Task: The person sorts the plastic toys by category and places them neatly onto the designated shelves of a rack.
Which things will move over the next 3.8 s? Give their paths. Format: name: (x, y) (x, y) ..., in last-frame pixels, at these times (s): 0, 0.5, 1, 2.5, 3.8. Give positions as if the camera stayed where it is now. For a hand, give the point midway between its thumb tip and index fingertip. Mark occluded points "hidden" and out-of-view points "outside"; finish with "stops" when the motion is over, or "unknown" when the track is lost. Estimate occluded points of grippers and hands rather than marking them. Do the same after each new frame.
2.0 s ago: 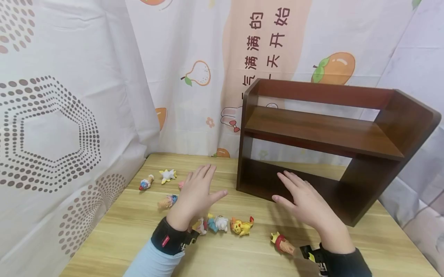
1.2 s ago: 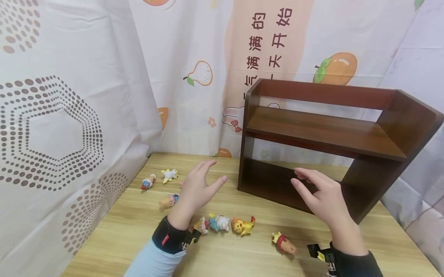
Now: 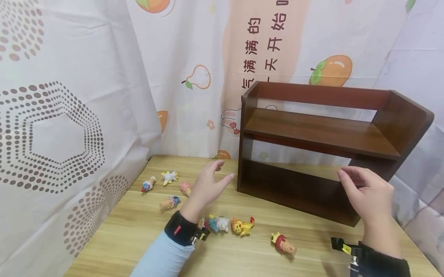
left hand: (233, 169) (239, 165) (241, 161) (248, 154) (247, 152)
right hand: (348, 171) (366, 169) (383, 170) (389, 175) (389, 178)

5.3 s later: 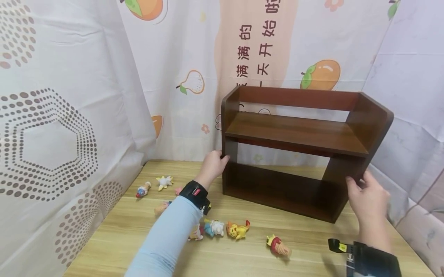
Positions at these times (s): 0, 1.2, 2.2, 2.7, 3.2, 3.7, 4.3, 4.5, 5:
dark brown wooden shelf rack: (294, 144) (274, 143) (256, 143) (252, 142) (250, 142) (250, 142) stops
left hand: (230, 157) (215, 161) (199, 163) (194, 165) (191, 170) (191, 170) (193, 166) (194, 165) (194, 162)
right hand: (359, 175) (336, 172) (319, 168) (314, 167) (311, 166) (311, 168) (310, 170) (310, 168) (307, 165)

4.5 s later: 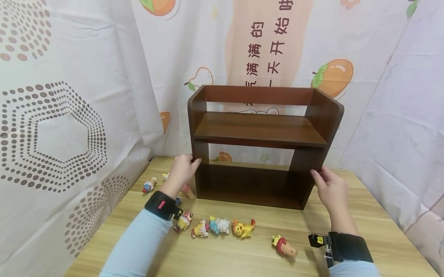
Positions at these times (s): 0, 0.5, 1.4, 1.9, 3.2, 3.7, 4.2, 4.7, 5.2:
left hand: (201, 163) (202, 160) (201, 159) (194, 156) (162, 156) (154, 163) (151, 172) (149, 180) (151, 184)

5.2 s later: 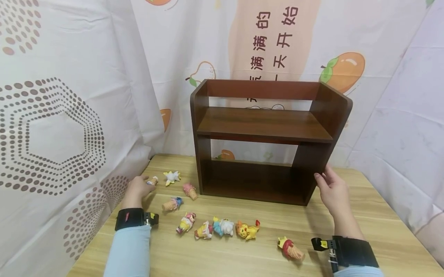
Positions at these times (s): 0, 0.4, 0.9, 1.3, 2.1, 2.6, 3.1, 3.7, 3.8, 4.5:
ice cream cone toy with blue, white and red top: (151, 182) (151, 182) (150, 183) (150, 184) (147, 175) (148, 165) (153, 158) (161, 158) (164, 159) (180, 166)
left hand: (152, 184) (151, 185) (152, 188) (151, 188) (150, 176) (152, 165) (154, 156) (162, 157) (164, 157) (182, 163)

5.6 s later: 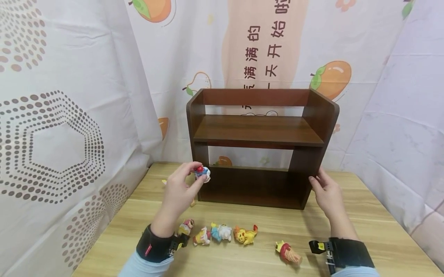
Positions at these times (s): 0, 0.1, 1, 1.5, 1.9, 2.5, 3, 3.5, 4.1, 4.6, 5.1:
ice cream cone toy with blue, white and red top: (203, 173) (205, 174) (208, 161) (207, 148) (211, 139) (211, 128) (210, 124) (211, 122) stops
left hand: (207, 173) (210, 172) (213, 159) (212, 144) (215, 133) (216, 122) (216, 118) stops

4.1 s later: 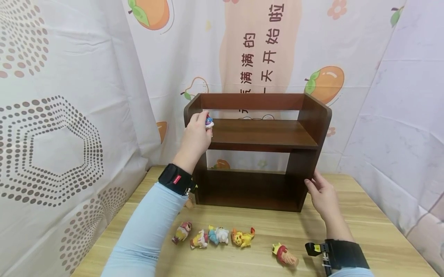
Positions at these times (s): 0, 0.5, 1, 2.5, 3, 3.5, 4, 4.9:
left hand: (213, 120) (213, 120) (213, 120) (196, 129) (186, 141) (180, 158) (178, 169) (174, 185)

